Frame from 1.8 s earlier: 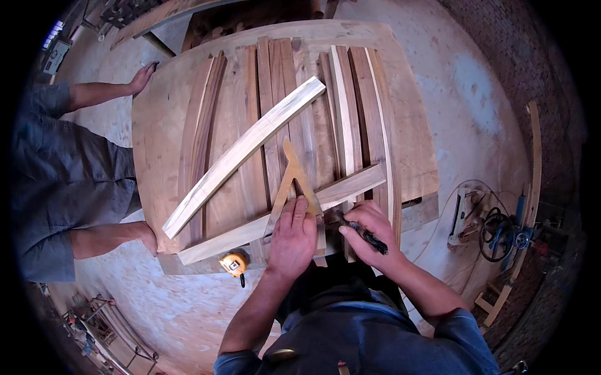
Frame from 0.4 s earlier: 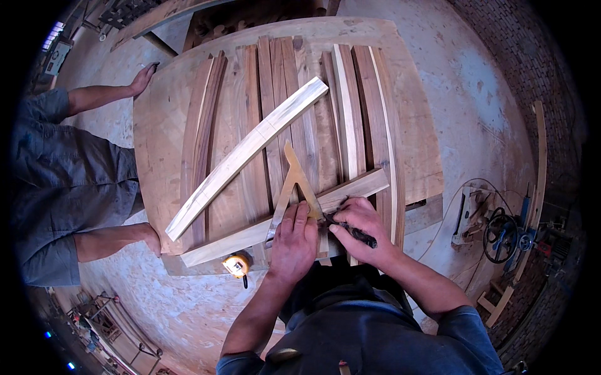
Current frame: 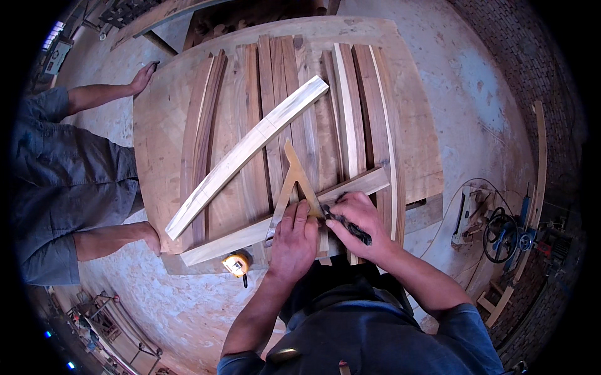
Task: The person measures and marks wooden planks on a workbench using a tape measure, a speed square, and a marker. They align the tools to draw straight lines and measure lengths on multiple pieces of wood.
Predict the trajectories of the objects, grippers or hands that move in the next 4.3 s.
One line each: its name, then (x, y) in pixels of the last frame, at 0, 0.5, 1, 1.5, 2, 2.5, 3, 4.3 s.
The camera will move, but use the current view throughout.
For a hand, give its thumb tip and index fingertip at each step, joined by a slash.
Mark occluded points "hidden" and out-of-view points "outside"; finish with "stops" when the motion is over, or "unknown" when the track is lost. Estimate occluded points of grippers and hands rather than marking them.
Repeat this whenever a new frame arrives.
pale wooden plank with grey-brown grain: (278, 222) (282, 222) (283, 222) (284, 221) (283, 222) (282, 222) (280, 218) (253, 181)
yellow triangular speed square: (296, 185) (306, 180) (308, 180) (309, 179) (309, 178) (310, 180) (193, 288) (199, 266)
black marker pen: (351, 228) (374, 219) (370, 223) (368, 222) (370, 220) (383, 225) (400, 182) (371, 102)
left hand: (313, 229)/(310, 219) (324, 224)/(319, 215) (324, 223)/(321, 213) (326, 222)/(322, 212) (324, 223)/(321, 214) (324, 223)/(323, 213) (214, 287)/(210, 288) (189, 249)/(174, 235)
right hand: (333, 224)/(334, 213) (355, 216)/(357, 205) (349, 220)/(352, 209) (348, 219)/(351, 207) (347, 217)/(349, 206) (360, 225)/(362, 215) (387, 196)/(388, 163) (353, 103)/(356, 90)

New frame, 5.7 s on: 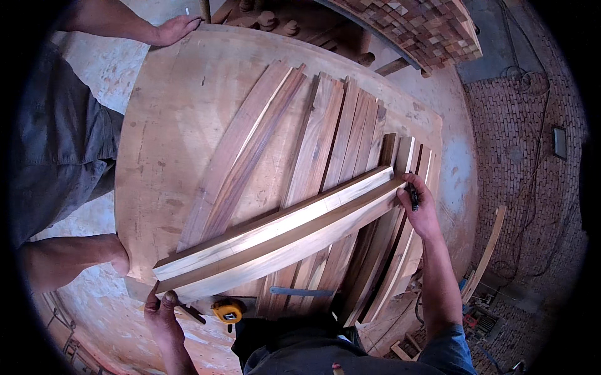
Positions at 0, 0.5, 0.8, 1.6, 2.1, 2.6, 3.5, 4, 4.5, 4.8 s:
pale wooden plank with grey-brown grain: (293, 244) (286, 254) (286, 251) (290, 249) (289, 250) (289, 252) (275, 218) (271, 194) (266, 184) (262, 191)
black marker pen: (413, 195) (419, 194) (419, 193) (416, 196) (418, 197) (422, 192) (306, 318) (357, 303) (395, 342) (421, 368)
short steel ruler: (302, 292) (302, 292) (302, 292) (302, 292) (302, 292) (302, 292) (277, 304) (304, 295) stops
left hand: (168, 292)/(163, 279) (172, 292)/(171, 283) (172, 292)/(170, 280) (170, 293)/(163, 279) (165, 294)/(164, 284) (172, 295)/(165, 282) (179, 268)/(178, 266) (171, 255)/(170, 251) (167, 244)/(170, 244) (160, 252)/(166, 259)
right hand: (399, 189)/(402, 177) (406, 188)/(406, 176) (404, 186)/(405, 176) (399, 190)/(402, 179) (400, 192)/(403, 180) (406, 188)/(406, 177) (293, 329)/(288, 319) (344, 309)/(344, 300) (361, 311)/(359, 305) (383, 304)/(376, 294)

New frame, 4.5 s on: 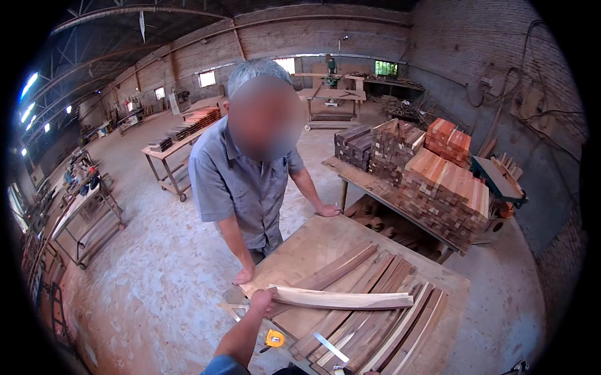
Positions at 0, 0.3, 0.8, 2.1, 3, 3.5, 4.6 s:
pale wooden plank with grey-brown grain: (340, 302) (337, 302) (341, 307) (334, 316) (337, 309) stops
black marker pen: (375, 371) outside outside outside outside outside hidden
left hand: (276, 290)/(272, 296) (270, 289)/(266, 297) (265, 290)/(262, 297) (269, 308)/(268, 297) (323, 327)/(323, 318) (356, 352)/(357, 347) outside
right hand: outside (379, 367)/(377, 367) outside outside outside outside outside

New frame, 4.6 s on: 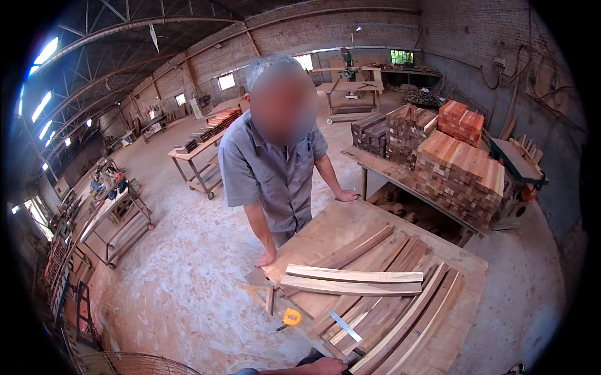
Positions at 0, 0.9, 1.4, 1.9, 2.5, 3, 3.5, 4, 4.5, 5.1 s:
left hand: outside/(335, 373) outside outside/(335, 371) (338, 343)/(338, 340) (323, 307)/(322, 290) (362, 306)/(365, 286) (344, 340)/(349, 330) (336, 352)/(340, 344) (349, 356)/(355, 349) outside

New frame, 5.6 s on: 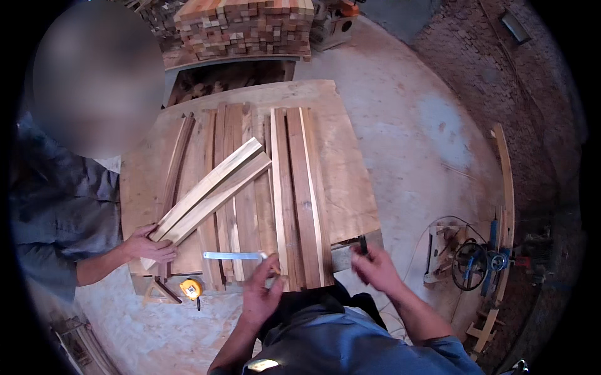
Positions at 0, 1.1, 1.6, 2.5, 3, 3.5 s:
black marker pen: (362, 247) (339, 198) stops
left hand: (284, 280)/(275, 258) (317, 322)/(313, 320) (327, 319)/(322, 318) (420, 286)/(402, 282) (436, 281)/(418, 275) (422, 292)/(402, 288)
right hand: (351, 257)/(349, 257) (374, 188)/(374, 187) (410, 250)/(404, 249) (445, 240)/(436, 243) (446, 230)/(439, 235) (457, 230)/(441, 233)

